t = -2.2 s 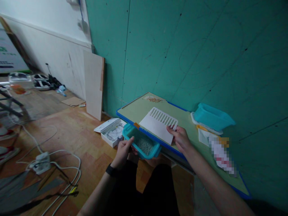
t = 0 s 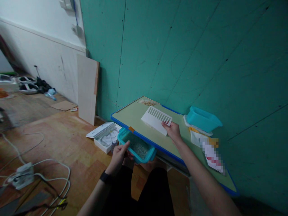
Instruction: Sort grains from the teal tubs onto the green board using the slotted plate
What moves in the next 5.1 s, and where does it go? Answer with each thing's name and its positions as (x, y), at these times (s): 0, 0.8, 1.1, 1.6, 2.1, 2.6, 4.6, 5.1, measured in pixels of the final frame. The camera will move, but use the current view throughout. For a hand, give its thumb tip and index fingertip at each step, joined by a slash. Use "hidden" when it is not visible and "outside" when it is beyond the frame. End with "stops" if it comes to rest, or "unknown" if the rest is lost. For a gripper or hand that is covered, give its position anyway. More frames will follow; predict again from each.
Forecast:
white slotted plate: (157, 119) (154, 118) (151, 119) (162, 124) (166, 135) (166, 129) hidden (176, 127)
right hand: (162, 122)/(163, 125) (159, 119)/(160, 121) (156, 121)/(158, 123) (168, 127)/(169, 128) (172, 137)/(172, 138) (171, 132)/(172, 133) unknown

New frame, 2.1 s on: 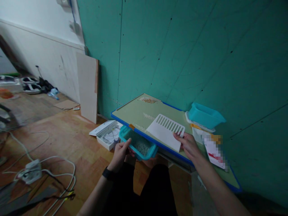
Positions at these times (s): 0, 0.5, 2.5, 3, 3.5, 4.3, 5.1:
white slotted plate: (166, 131) (166, 126) hidden (177, 124) (160, 116) (153, 116) (163, 129)

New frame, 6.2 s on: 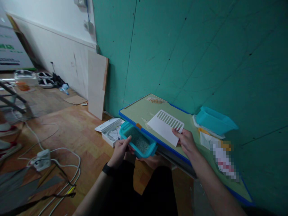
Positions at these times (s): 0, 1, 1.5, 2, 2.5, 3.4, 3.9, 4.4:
white slotted plate: (166, 127) (157, 119) (154, 123) (152, 114) (151, 120) (189, 128) (169, 116) (158, 115)
teal tub with grains: (138, 140) (136, 140) (136, 140) (133, 138) (133, 138) (136, 140) stops
left hand: (132, 136)/(132, 149) (130, 136)/(129, 148) (130, 136)/(129, 149) (125, 134)/(126, 146) (126, 134)/(127, 147) (129, 136)/(129, 148) (132, 137)/(131, 148) (132, 136)/(132, 149)
right hand: (171, 129)/(173, 131) (162, 121)/(164, 123) (159, 126)/(161, 127) (156, 116)/(159, 118) (156, 122)/(158, 123) (194, 132)/(195, 133) (173, 118)/(174, 120) (162, 118)/(166, 119)

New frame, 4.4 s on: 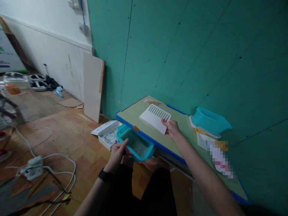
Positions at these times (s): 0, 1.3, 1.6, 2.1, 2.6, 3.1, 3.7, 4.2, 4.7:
white slotted plate: (155, 118) (167, 127) (160, 129) (165, 125) (153, 126) (153, 113) (147, 123) (152, 123) (173, 114)
teal tub with grains: (135, 143) (137, 145) (135, 144) (135, 143) (132, 142) (129, 141) (129, 141) (132, 141) (134, 143)
left hand: (129, 140)/(129, 153) (130, 141)/(131, 154) (129, 141)/(128, 152) (129, 140)/(128, 152) (125, 140)/(126, 153) (122, 138)/(123, 152) (122, 138)/(123, 151) (124, 139)/(125, 152) (126, 140)/(126, 153)
right hand: (160, 120)/(163, 121) (172, 130)/(174, 130) (167, 131)/(168, 133) (170, 128)/(172, 129) (158, 128)/(161, 130) (157, 114)/(160, 116) (152, 125)/(155, 126) (159, 125)/(161, 126) (175, 115)/(177, 118)

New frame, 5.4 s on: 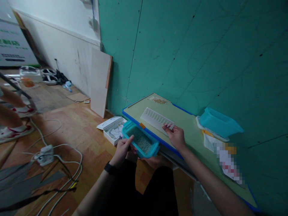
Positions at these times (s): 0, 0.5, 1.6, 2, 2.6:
white slotted plate: (157, 121) (157, 119) (155, 121) (156, 122) (163, 126)
right hand: (163, 126)/(162, 126) (162, 124)/(161, 125) (161, 124)/(163, 126) (162, 124)/(163, 126) (171, 128)/(171, 126)

